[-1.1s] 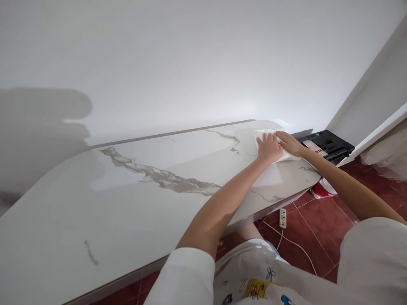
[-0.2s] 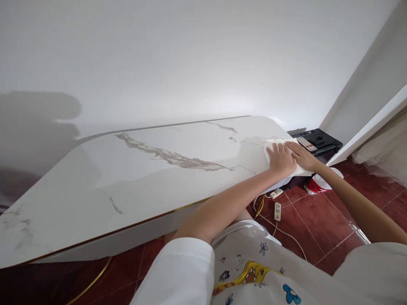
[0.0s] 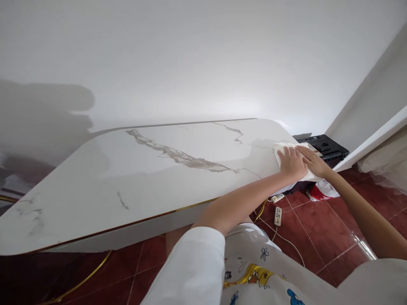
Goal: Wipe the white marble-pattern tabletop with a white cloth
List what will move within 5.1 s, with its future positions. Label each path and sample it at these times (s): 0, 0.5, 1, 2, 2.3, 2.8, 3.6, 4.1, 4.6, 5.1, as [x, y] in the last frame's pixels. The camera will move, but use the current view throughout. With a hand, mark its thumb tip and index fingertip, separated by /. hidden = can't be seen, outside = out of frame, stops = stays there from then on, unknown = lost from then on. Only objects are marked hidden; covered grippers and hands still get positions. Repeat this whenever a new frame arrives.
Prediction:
white cloth: [296, 162] [294, 156] [277, 139] [261, 126] [253, 132] [217, 150] [26, 224] [48, 196] [95, 158] [113, 140]
left hand: [302, 160]/[296, 149] [300, 154]/[294, 144] [282, 135]/[281, 131] [263, 122]/[263, 119] [255, 127]/[256, 124] [215, 148]/[220, 140] [19, 223]/[41, 196] [41, 194]/[56, 177] [90, 154]/[100, 144] [108, 137]/[118, 129]
right hand: [300, 157]/[292, 148] [297, 150]/[290, 143] [281, 135]/[276, 130] [264, 122]/[261, 119] [257, 127]/[254, 124] [220, 145]/[219, 138] [21, 212]/[41, 195] [41, 187]/[53, 178] [91, 149]/[96, 145] [109, 133]/[117, 130]

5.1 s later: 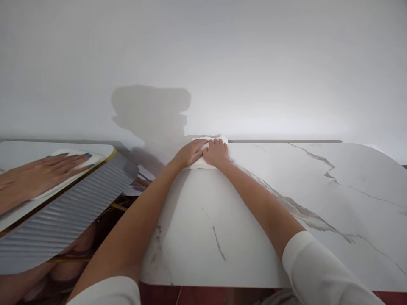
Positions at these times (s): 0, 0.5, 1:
white cloth: [206, 152] [209, 153] [209, 166]
left hand: [205, 150]/[209, 142] [207, 152]/[213, 143] [207, 166]/[215, 154]
right hand: [206, 147]/[209, 143] [209, 148]/[212, 143] [211, 163]/[214, 154]

